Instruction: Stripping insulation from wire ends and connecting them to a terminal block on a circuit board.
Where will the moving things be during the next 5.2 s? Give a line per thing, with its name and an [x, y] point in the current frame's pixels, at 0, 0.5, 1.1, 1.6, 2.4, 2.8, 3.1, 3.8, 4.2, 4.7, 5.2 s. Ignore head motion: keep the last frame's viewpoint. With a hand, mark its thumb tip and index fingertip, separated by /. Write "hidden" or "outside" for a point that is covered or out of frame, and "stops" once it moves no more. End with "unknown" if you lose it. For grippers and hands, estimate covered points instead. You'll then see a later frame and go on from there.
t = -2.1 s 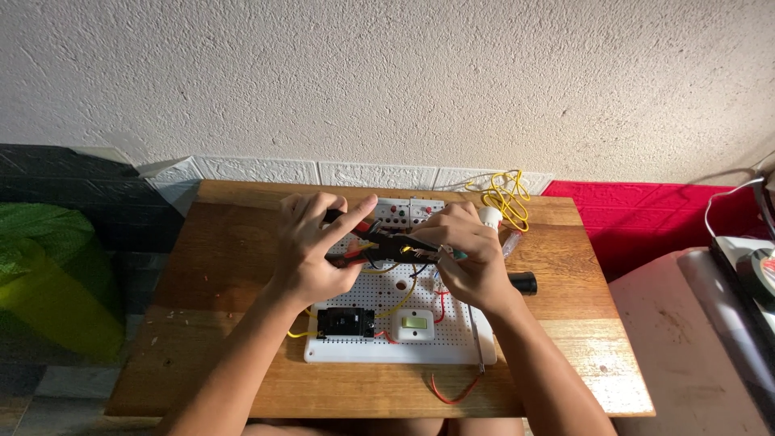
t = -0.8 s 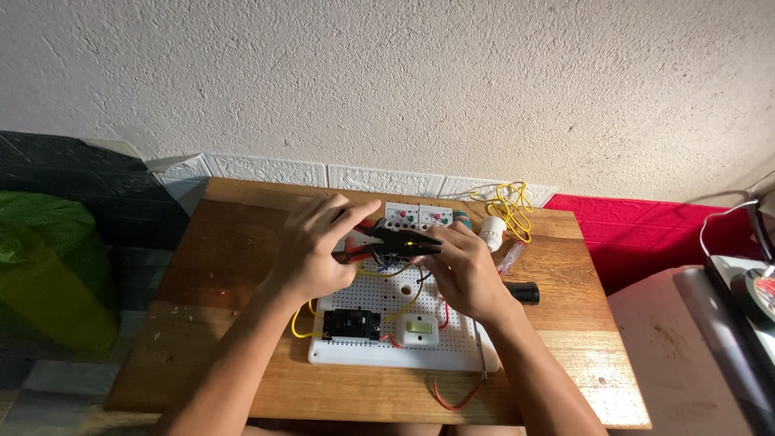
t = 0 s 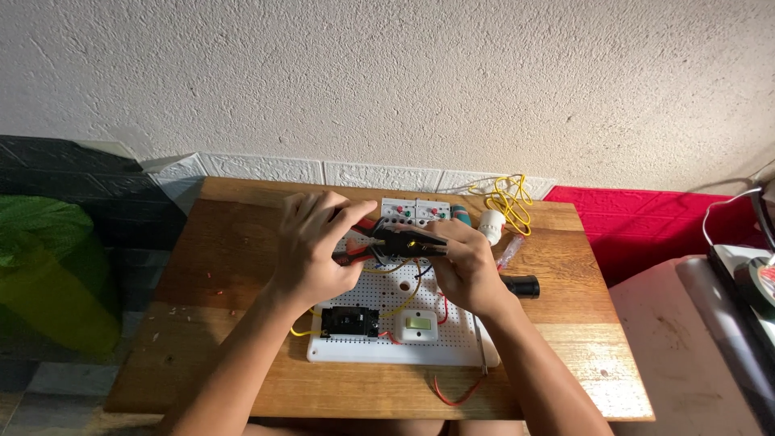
right hand: [426, 242]/[413, 253] [421, 241]/[409, 247] [413, 236]/[406, 237] [420, 243]/[409, 238] [420, 241]/[410, 239] [417, 241]/[410, 237] [416, 240]/[411, 238] [407, 252]/[402, 234] [416, 250]/[425, 265] [418, 242]/[418, 264] [416, 244]/[421, 252]

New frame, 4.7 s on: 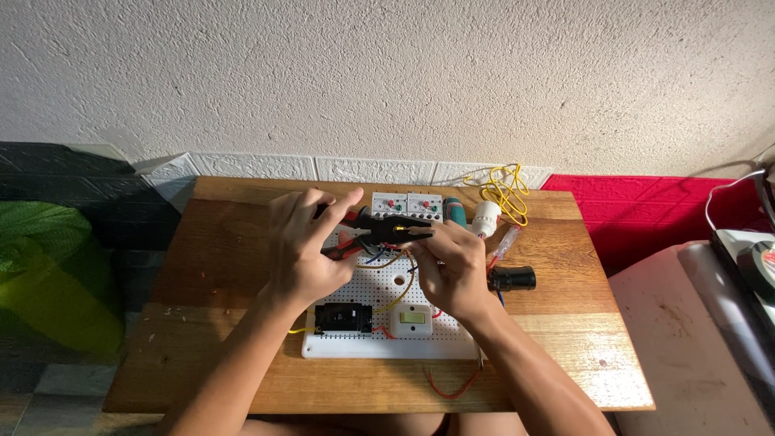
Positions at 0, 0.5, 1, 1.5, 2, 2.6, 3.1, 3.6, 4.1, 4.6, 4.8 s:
red and black pliers: [374, 229] [374, 234] [377, 241] stops
short yellow wire: [402, 229] [402, 234] [404, 243] stops
right hand: [409, 236]/[410, 259] [408, 238]/[413, 246] [415, 237]/[406, 233] [423, 233]/[405, 236] [412, 244]/[408, 232] [415, 238]/[405, 240] stops

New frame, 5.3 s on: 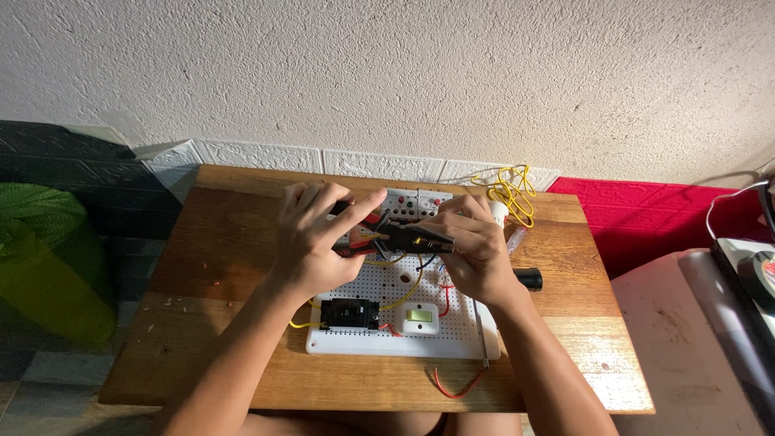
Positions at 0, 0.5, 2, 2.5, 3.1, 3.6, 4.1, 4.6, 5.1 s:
left hand: [355, 229]/[388, 194] [349, 227]/[384, 199] [354, 233]/[387, 197] [354, 237]/[389, 197] [354, 234]/[387, 199] [365, 241]/[390, 201] [364, 238]/[385, 201] [369, 236]/[387, 197] [374, 241]/[390, 200]
right hand: [424, 240]/[414, 234] [424, 234]/[416, 234] [421, 237]/[414, 235] [427, 232]/[422, 230] [425, 232]/[420, 228] [425, 234]/[421, 236] [419, 242]/[413, 243] [430, 234]/[423, 247] [431, 234]/[419, 242]

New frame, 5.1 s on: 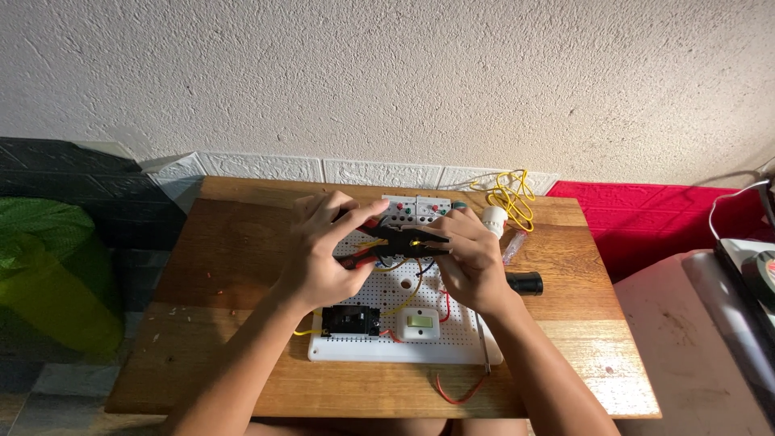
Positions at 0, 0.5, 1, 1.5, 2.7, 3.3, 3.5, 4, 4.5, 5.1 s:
red and black pliers: [391, 242] [390, 236] [389, 235] [342, 200] [296, 218] [301, 210] [296, 202] [279, 171] [227, 170] [281, 174]
short yellow wire: [418, 243] [420, 235] [422, 236] [458, 191] [448, 199] [440, 206] [440, 207] [435, 211] stops
left hand: [374, 248]/[388, 207] [357, 240]/[382, 201] [357, 241]/[383, 194] [321, 222]/[323, 170] [293, 239]/[285, 214] [299, 228]/[285, 210] [306, 209]/[270, 207] [284, 179]/[263, 193] [253, 182]/[248, 191] [292, 180]/[310, 196]
right hand: [429, 240]/[418, 248] [430, 235]/[422, 253] [437, 236]/[427, 259] [466, 201]/[454, 192] [451, 201]/[445, 199] [447, 207]/[440, 208] [446, 208]/[439, 208] [435, 214]/[434, 212] [431, 216]/[430, 213] [430, 215]/[426, 212]

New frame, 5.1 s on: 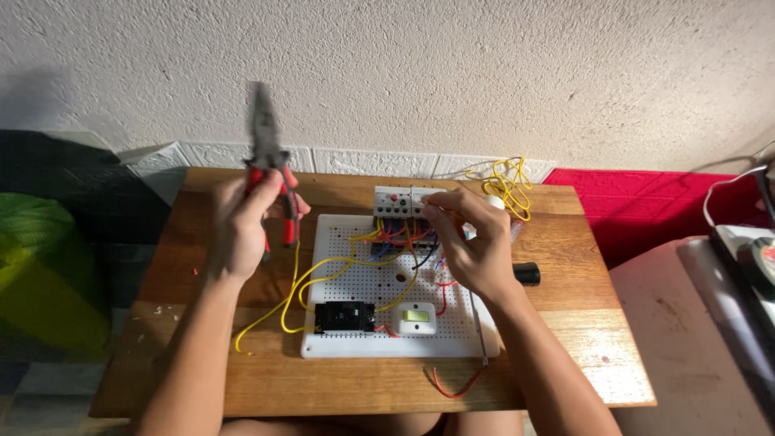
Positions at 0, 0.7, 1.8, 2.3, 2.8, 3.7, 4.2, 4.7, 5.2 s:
red and black pliers: [268, 163] [355, 207] [372, 221] [378, 228] stops
short yellow wire: [425, 202] [453, 198] [445, 206] [452, 213] stops
left hand: [279, 170]/[299, 186] [345, 230]/[332, 234] [346, 228]/[347, 236] [351, 229]/[350, 247] [355, 231]/[350, 251] [356, 234]/[353, 239] [366, 234]/[360, 231] [373, 239]/[364, 230] [373, 241]/[364, 233]
right hand: [426, 205]/[421, 202] [457, 197]/[449, 201] [448, 207]/[443, 207] [459, 204]/[445, 209] [463, 211]/[458, 219] [457, 211]/[454, 214] [466, 203]/[459, 219] [461, 207]/[459, 223] [462, 209]/[461, 219]

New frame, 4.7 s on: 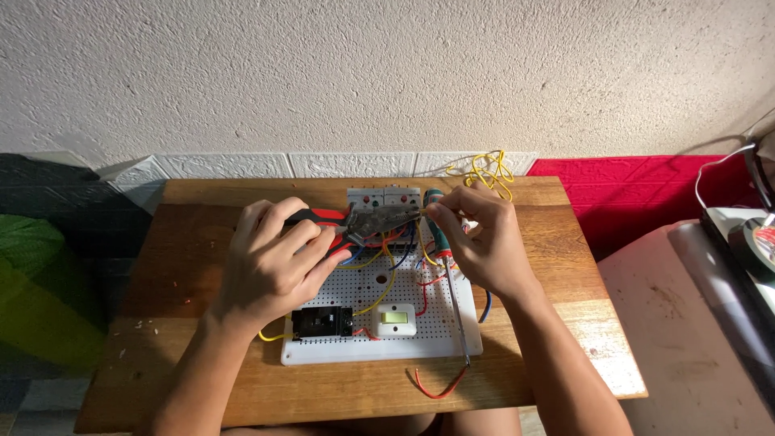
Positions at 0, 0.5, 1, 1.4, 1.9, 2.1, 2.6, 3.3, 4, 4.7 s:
red and black pliers: [348, 226] [349, 228] [349, 229] [348, 228] [350, 229] [349, 230] [351, 231] [349, 244] [344, 247] [343, 230]
left hand: [343, 244]/[333, 235] [343, 246]/[333, 238] [342, 248]/[335, 241] [339, 246]/[333, 241] [341, 243]/[337, 238] [341, 244]/[336, 239] [339, 249]/[335, 244] [344, 272]/[332, 270] [336, 277]/[324, 274] [332, 246]/[329, 241]
right hand: [432, 206]/[431, 223] [433, 207]/[434, 218] [434, 208]/[433, 216] [434, 207]/[433, 216] [436, 207]/[437, 223] [434, 208]/[435, 223] [434, 212]/[431, 222] [434, 221]/[434, 228] [427, 226]/[426, 228] [439, 214]/[437, 226]

